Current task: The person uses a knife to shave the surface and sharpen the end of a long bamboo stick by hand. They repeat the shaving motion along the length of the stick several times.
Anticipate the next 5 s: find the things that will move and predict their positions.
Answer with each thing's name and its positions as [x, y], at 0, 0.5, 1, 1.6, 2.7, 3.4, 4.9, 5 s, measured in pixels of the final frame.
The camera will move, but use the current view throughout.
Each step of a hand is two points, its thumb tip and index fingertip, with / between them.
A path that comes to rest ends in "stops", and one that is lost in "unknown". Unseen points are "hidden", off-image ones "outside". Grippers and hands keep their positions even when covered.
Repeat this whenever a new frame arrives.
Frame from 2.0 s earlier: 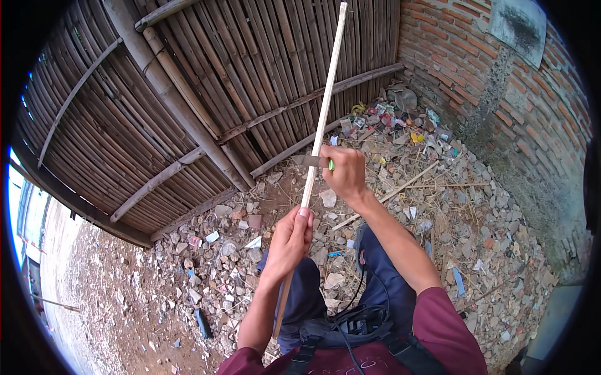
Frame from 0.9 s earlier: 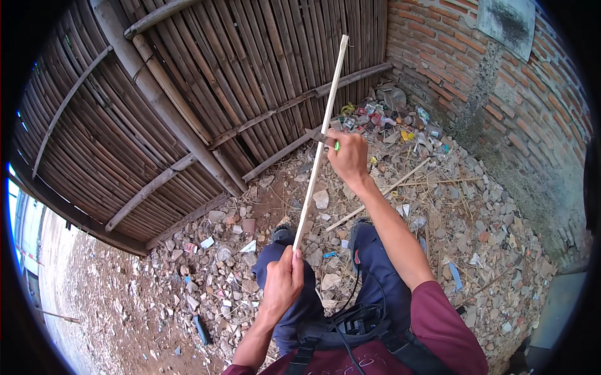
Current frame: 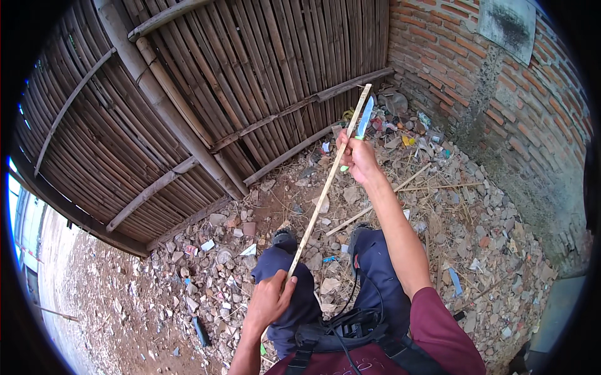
long bamboo stick: [318, 204] [311, 198] [302, 196] [295, 194] [302, 217] [298, 208] stops
green-handled knife: [360, 137] [343, 142] [323, 161] [310, 174] [335, 145] [311, 169] [337, 149] [336, 150]
left hand: [293, 278]/[285, 282] [309, 219]/[304, 216] [302, 210]/[302, 202] [296, 210]/[301, 211] [300, 242]/[302, 245] [298, 227]/[298, 232] [292, 245]/[290, 234] [290, 243]/[290, 234]
right hand: [342, 141]/[341, 141] [324, 150]/[323, 152] [319, 163]/[316, 163] [312, 168]/[310, 168] [335, 143]/[330, 138] [313, 164]/[308, 163] [335, 146]/[332, 140] [334, 148]/[330, 141]

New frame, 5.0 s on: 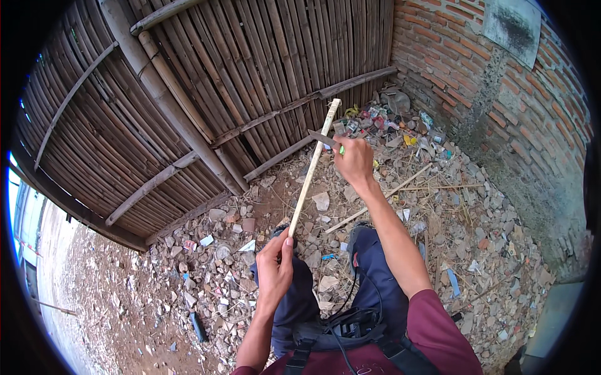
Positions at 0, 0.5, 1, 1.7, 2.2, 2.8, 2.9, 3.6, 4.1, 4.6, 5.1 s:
long bamboo stick: [300, 203] [291, 186] [308, 195] [293, 188] [291, 187] [293, 186] [293, 185] [301, 201] [301, 221] [286, 222] [286, 200]
green-handled knife: [338, 147] [329, 154] [338, 149] [314, 170] [306, 179] [307, 176] [308, 174] [331, 141] [342, 135] [378, 163] [385, 164]
left hand: [290, 239]/[289, 230] [287, 208]/[286, 207] [304, 225]/[294, 217] [283, 215]/[289, 231] [284, 206]/[288, 225] [281, 209]/[287, 230] [282, 210]/[287, 232] [284, 240]/[288, 259] [281, 280]/[284, 293] [261, 281]/[265, 298] [276, 242]/[281, 261]
right hand: [336, 145]/[332, 138] [318, 165]/[305, 161] [324, 160]/[321, 158] [312, 169]/[309, 170] [307, 176]/[304, 175] [304, 168]/[304, 172] [305, 166]/[304, 170] [329, 142]/[325, 144] [342, 134]/[341, 133] [372, 170]/[373, 171] [385, 170]/[379, 174]

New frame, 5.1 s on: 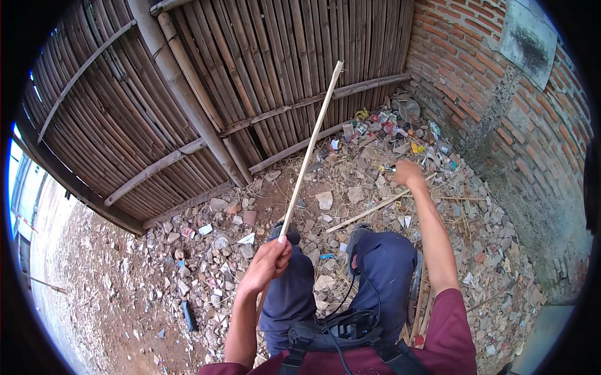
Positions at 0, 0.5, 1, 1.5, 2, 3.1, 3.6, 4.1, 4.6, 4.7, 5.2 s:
long bamboo stick: [295, 195] [309, 186] [313, 183] [312, 185] [310, 186] [329, 220] [339, 236] [317, 230] [323, 198] stops
green-handled knife: [393, 169] [328, 186] [322, 194] [318, 199] [321, 192] [373, 133] [391, 133] [388, 161] [326, 207] [330, 204] [331, 197]
left hand: [282, 236]/[284, 256] [302, 213]/[307, 227] [310, 214]/[309, 218] [309, 218]/[302, 218] [307, 215]/[301, 219] [307, 276]/[305, 273] [306, 295]/[299, 296] [301, 273]/[306, 284] [316, 234]/[320, 248] [318, 233]/[320, 248] [315, 237]/[316, 251]
right hand: [392, 174]/[386, 177] [333, 184]/[328, 183] [325, 193]/[323, 188] [322, 195]/[318, 188] [326, 188]/[324, 186] [377, 134]/[375, 139] [392, 133]/[390, 139] [378, 159]/[374, 165] [332, 205]/[329, 199] [334, 203]/[333, 199] [334, 190]/[333, 190]

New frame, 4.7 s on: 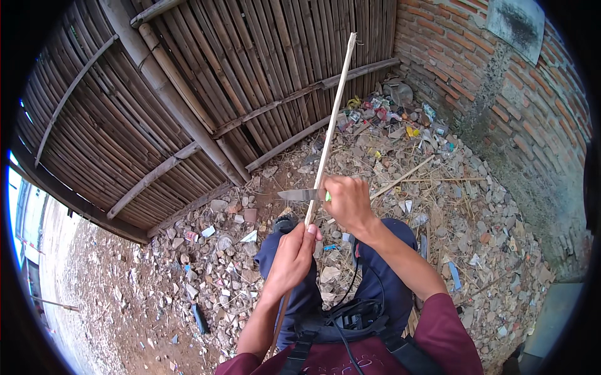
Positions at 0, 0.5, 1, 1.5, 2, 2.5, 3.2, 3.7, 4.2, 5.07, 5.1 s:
long bamboo stick: [316, 187] [314, 187] [304, 196] [309, 216] [319, 208] [335, 215] [329, 206] [359, 214] [337, 212] [345, 191] [347, 188]
green-handled knife: [323, 195] [324, 188] [324, 170] [384, 112] [380, 134] [391, 158] [377, 209] [402, 185] [412, 172] [357, 206] [360, 199]
left hand: [313, 225]/[316, 240] [310, 230]/[312, 243] [303, 235]/[304, 248] [295, 276]/[295, 287] [286, 282]/[288, 296] [308, 263]/[311, 245] [315, 235]/[323, 242] [332, 260]/[330, 242] [298, 270]/[299, 282] [328, 249]/[324, 262] [329, 250]/[326, 264]
right hand: [327, 193]/[326, 190] [326, 181]/[325, 181] [327, 160]/[324, 164] [376, 111]/[370, 116] [357, 134]/[342, 135] [362, 160]/[353, 165] [367, 215]/[362, 207] [376, 184]/[368, 188] [392, 173]/[380, 166] [359, 198]/[359, 194] [361, 194]/[362, 190]

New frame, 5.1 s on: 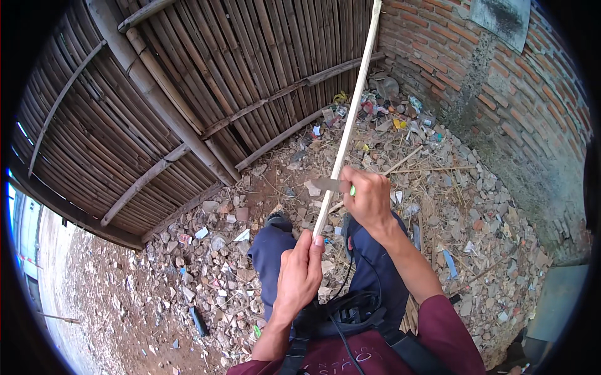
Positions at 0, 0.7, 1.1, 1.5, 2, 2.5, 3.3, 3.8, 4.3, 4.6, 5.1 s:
long bamboo stick: [334, 176] [341, 181] [331, 185] [320, 186] [316, 205] [329, 188] [315, 212] [221, 238] [303, 204] [318, 204] [317, 206]
green-handled knife: [348, 187] [351, 188] [347, 178] [340, 162] [382, 111] [347, 171] [381, 110] [420, 208] [406, 165] [391, 145] [388, 149]
left hand: [319, 238]/[317, 252] [323, 244]/[321, 256] [317, 250]/[313, 261] [309, 253]/[306, 263] [299, 268]/[297, 280] [312, 251]/[308, 262] [297, 273]/[291, 283] [218, 269]/[221, 280] [266, 265]/[262, 279] [267, 272]/[267, 278] [292, 238]/[294, 246]
right hand: [349, 182]/[349, 178] [348, 183]/[348, 182] [344, 168]/[344, 171] [338, 154]/[338, 157] [373, 105]/[369, 109] [343, 164]/[340, 163] [378, 105]/[377, 112] [417, 211]/[414, 215] [390, 161]/[379, 157] [367, 143]/[354, 142] [368, 145]/[353, 149]

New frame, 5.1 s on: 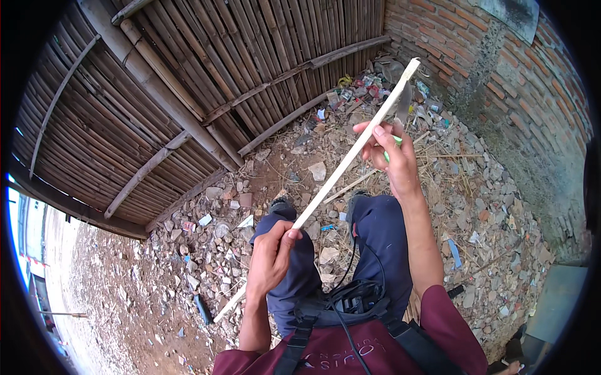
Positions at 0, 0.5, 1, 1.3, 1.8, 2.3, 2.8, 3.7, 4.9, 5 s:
long bamboo stick: [321, 195] [326, 182] [324, 183] [328, 191] [327, 197] [326, 184] [321, 187] [321, 219] [321, 200] [323, 200]
green-handled knife: [397, 136] [340, 195] [336, 197] [354, 167] [356, 173] [341, 190] [342, 174] [398, 97] [344, 180] [345, 180]
left hand: [295, 228]/[297, 236] [307, 223]/[311, 234] [310, 219]/[314, 230] [313, 226]/[316, 237] [309, 235]/[313, 245] [313, 222]/[315, 230] [310, 224]/[312, 231] [296, 268]/[296, 277] [313, 233]/[314, 233] [315, 231]/[316, 232]
right hand: [376, 131]/[360, 135] [341, 190]/[337, 184] [336, 184]/[338, 184] [352, 159]/[352, 157] [356, 167]/[353, 160] [337, 183]/[341, 180] [337, 166]/[342, 165] [394, 92]/[387, 99] [343, 174]/[345, 175] [343, 174]/[346, 176]

